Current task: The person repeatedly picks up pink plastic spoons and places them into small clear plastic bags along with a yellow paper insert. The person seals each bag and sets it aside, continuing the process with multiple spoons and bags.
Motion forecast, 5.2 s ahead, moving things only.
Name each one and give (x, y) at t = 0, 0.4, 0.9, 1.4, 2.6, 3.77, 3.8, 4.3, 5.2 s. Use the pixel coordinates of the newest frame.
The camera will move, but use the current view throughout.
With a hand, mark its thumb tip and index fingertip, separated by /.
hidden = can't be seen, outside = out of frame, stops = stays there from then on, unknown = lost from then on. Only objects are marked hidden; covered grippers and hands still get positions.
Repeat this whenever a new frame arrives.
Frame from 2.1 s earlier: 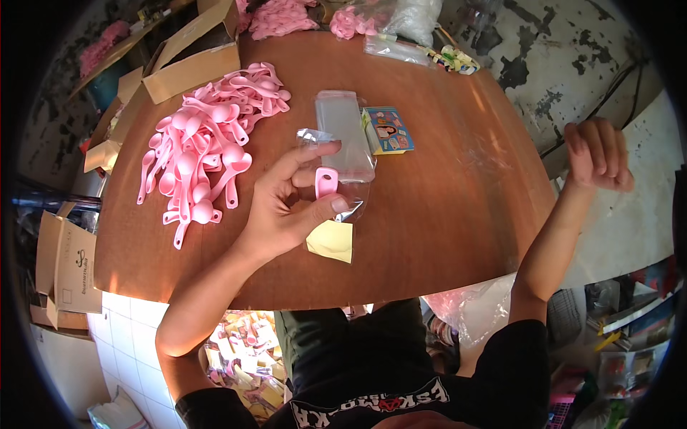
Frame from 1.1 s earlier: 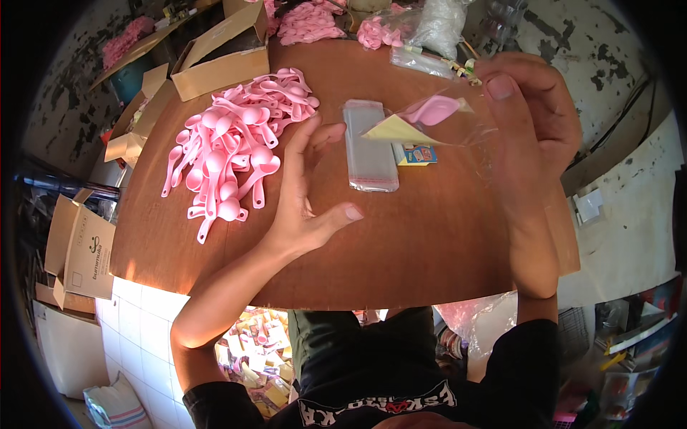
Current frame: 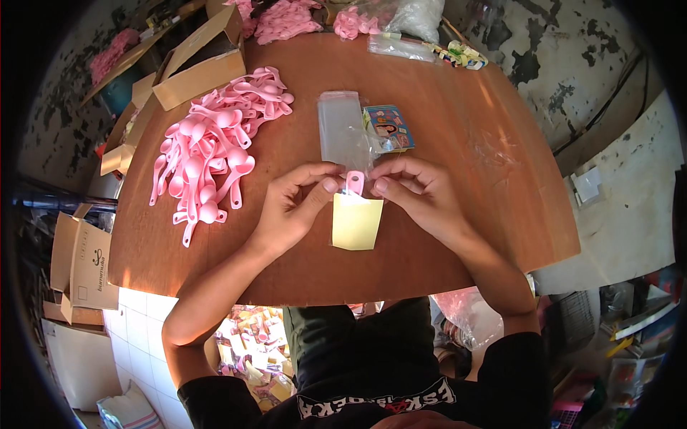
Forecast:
clear bag with pink spoon and yellow insert: (357, 198) (359, 205) (362, 217) (357, 221) hidden hidden hidden hidden hidden
clear plastic bag: hidden hidden hidden hidden (365, 134) (342, 138) (342, 137) (323, 154) (314, 163)
yellow-backed picture card: hidden hidden hidden hidden (389, 128) (389, 128) (389, 128) (389, 128) (370, 170)
left hand: (333, 185)/(340, 171) (333, 185)/(338, 174) (333, 190)/(343, 174) (332, 200)/(342, 195) (259, 340)/(260, 324) (330, 173)/(342, 161) (333, 173)/(342, 165) (330, 170)/(334, 162) (335, 183)/(338, 149)
right hand: (379, 182)/(371, 177) (382, 177)/(376, 169) (391, 186)/(382, 182) (391, 196)/(382, 193) (389, 185)/(386, 175) (364, 199)/(356, 169) (369, 193)/(361, 164) (405, 148)/(404, 138) (399, 159)/(395, 150)

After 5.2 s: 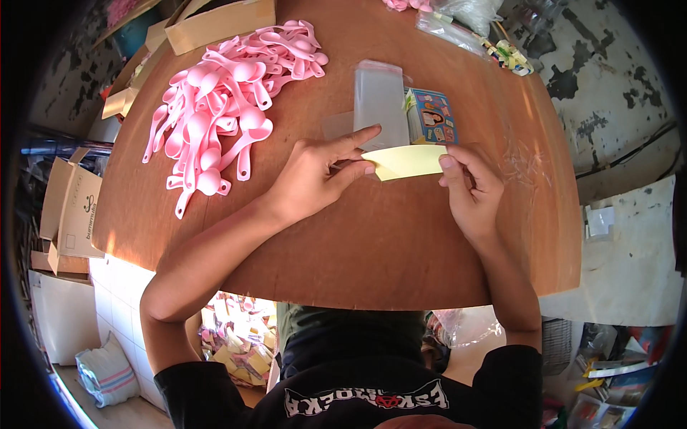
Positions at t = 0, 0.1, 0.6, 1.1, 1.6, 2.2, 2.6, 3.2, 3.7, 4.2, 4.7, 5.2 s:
clear plastic bag: (346, 142) (345, 146) (352, 169) (355, 176) (370, 183) (386, 196) (396, 148) (336, 143) (349, 156) (354, 156) (313, 148) (333, 155)
yellow-backed picture card: (406, 162) (401, 170) (395, 175) (386, 178) (382, 183) (387, 196) (412, 150) (334, 147) (339, 149) (341, 145) (290, 116) (319, 121)
left hand: (366, 170)/(377, 131) (368, 176)/(378, 137) (370, 184)/(384, 153) (379, 193)/(388, 164) (372, 194)/(384, 167) (373, 204)/(392, 185) (372, 239)/(379, 206) (360, 155)/(384, 146) (353, 148)/(394, 151) (365, 163)/(399, 160) (302, 110)/(330, 105) (329, 110)/(354, 122)
right hand: (444, 159)/(442, 148) (432, 164)/(433, 153) (433, 177)/(438, 165) (430, 182)/(434, 174) (424, 186)/(425, 179) (406, 192)/(409, 183) (446, 167)/(453, 157) (382, 220)/(366, 191) (376, 220)/(364, 180) (376, 220)/(377, 178) (382, 231)/(378, 199) (342, 70)/(334, 44)

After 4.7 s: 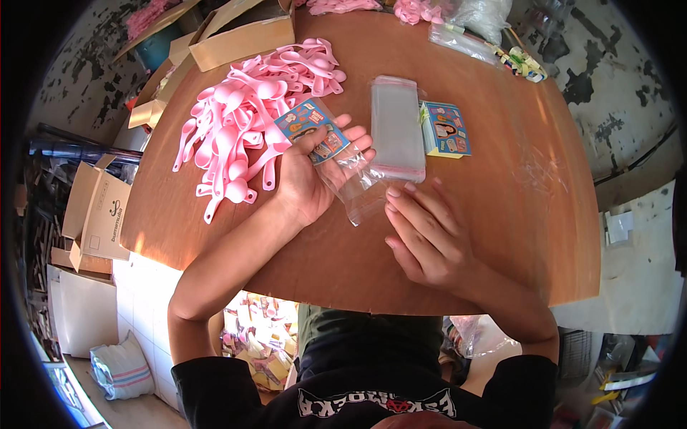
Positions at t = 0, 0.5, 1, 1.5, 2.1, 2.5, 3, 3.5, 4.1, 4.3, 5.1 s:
clear plastic bag: (333, 161) (352, 167) (353, 170) (351, 166) (334, 149) (355, 168) (385, 179) (455, 176) (385, 241) (384, 247) (386, 255)
yellow-backed picture card: (311, 131) (335, 136) (338, 136) (338, 133) (311, 125) (328, 139) (365, 159) (444, 184) (352, 274) (355, 277) (362, 282)
pink plastic spoon: hidden hidden (327, 78) (325, 66) (413, 235) (386, 218) (394, 181) (453, 202) (387, 252) (389, 259) (394, 262)
left hand: (322, 125)/(348, 120) (346, 125)/(370, 136) (348, 126)/(372, 136) (348, 122)/(372, 134) (302, 100)/(341, 116) (310, 113)/(363, 134) (341, 127)/(401, 154) (353, 141)/(380, 129) (393, 206)/(416, 187) (394, 215)/(415, 198) (398, 217)/(421, 199)
right hand: (396, 238)/(391, 207) (357, 86)/(348, 62) (352, 80)/(341, 74) (345, 74)/(343, 71) (449, 263)/(453, 259) (420, 254)/(422, 253) (433, 217)/(436, 217) (481, 155)/(476, 137) (449, 178)/(446, 168) (431, 198)/(432, 191) (431, 203)/(436, 197)

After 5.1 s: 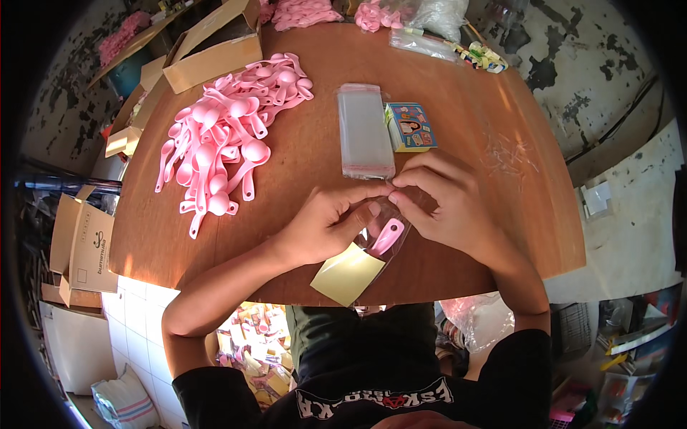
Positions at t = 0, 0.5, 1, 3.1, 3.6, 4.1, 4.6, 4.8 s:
clear plastic bag: (367, 247) (365, 257) (374, 240) (379, 208) (438, 132) (383, 189) (386, 202) (383, 209)
yellow-backed picture card: (348, 275) (346, 283) (351, 272) (362, 245) (393, 141) (372, 222) (375, 231) (377, 241)
pink plastic spoon: (376, 251) (375, 257) (376, 248) (382, 222) (432, 135) (388, 202) (393, 207) (392, 212)
left hand: (374, 209)/(394, 191) (376, 221)/(393, 200) (364, 206)/(387, 186) (359, 182)/(367, 150) (338, 187)/(313, 111) (389, 218)/(386, 177) (387, 218)/(384, 180) (373, 191)/(375, 174)
right hand: (404, 192)/(407, 185) (406, 200)/(413, 200) (415, 185)/(417, 178) (492, 101)/(483, 99) (451, 98)/(445, 90) (397, 141)/(387, 142) (409, 179)/(399, 177) (403, 187)/(392, 184)

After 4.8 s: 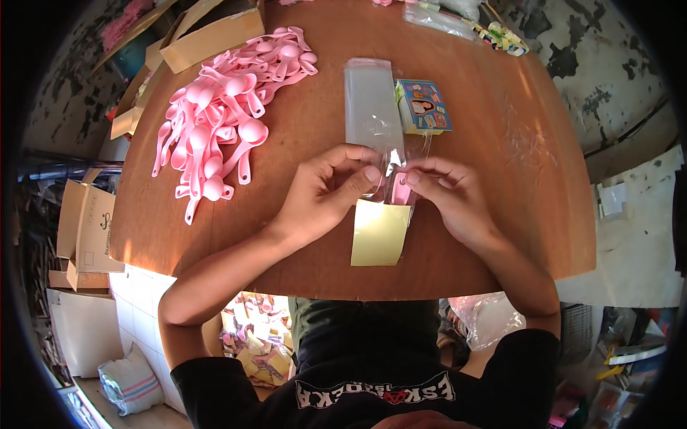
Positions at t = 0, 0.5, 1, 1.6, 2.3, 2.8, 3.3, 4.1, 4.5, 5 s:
clear plastic bag: (389, 198) (382, 204) (382, 207) (377, 207) (368, 199) hidden hidden hidden hidden hidden
yellow-backed picture card: (380, 233) (380, 225) (376, 222) (373, 223) (362, 217) hidden hidden hidden hidden hidden
pink plastic spoon: (398, 202) (397, 190) (395, 189) (392, 191) (384, 180) hidden hidden hidden hidden hidden
left hand: (378, 178)/(382, 159) (364, 166)/(370, 155) (354, 166)/(370, 163) (357, 173)/(363, 165) (364, 196)/(370, 148) (276, 323)/(275, 300) (362, 342)/(379, 318) (336, 140)/(354, 119) (334, 145)/(358, 122) (360, 159)/(360, 151)
right hand: (412, 174)/(400, 170) (416, 169)/(407, 163) (419, 174)/(408, 170) (414, 185)/(406, 173) (400, 185)/(397, 157) (399, 191)/(393, 178) (369, 183)/(371, 142) (372, 185)/(378, 144) (387, 167)/(385, 157) (383, 160)/(390, 153)

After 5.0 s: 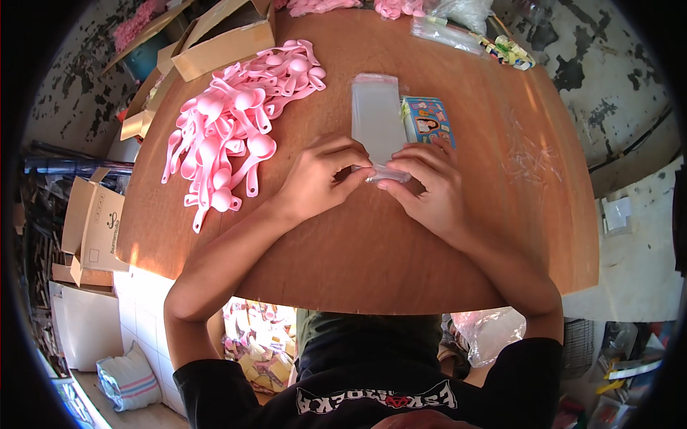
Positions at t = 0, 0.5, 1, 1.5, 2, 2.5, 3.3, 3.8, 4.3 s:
clear plastic bag: (379, 131) (379, 128) (378, 131) (379, 134) (334, 119) (356, 154) (354, 190) (354, 189) (358, 194)
yellow-backed picture card: (428, 121) (428, 121) (428, 121) (428, 121) (428, 121) (440, 115) (387, 166) (371, 183) (358, 200)
left hand: (365, 175)/(365, 168) (369, 175)/(370, 164) (366, 175)/(371, 152) (371, 175)/(379, 146) (316, 126)/(316, 118) (348, 153)/(349, 130) (367, 185)/(365, 128) (365, 189)/(364, 136) (377, 199)/(380, 142)
right hand: (387, 177)/(394, 170) (395, 171)/(401, 167) (398, 172)/(400, 168) (393, 186)/(394, 178) (452, 150)/(441, 126) (461, 132)/(463, 125) (429, 156)/(425, 151) (413, 174)/(408, 165) (393, 203)/(381, 189)

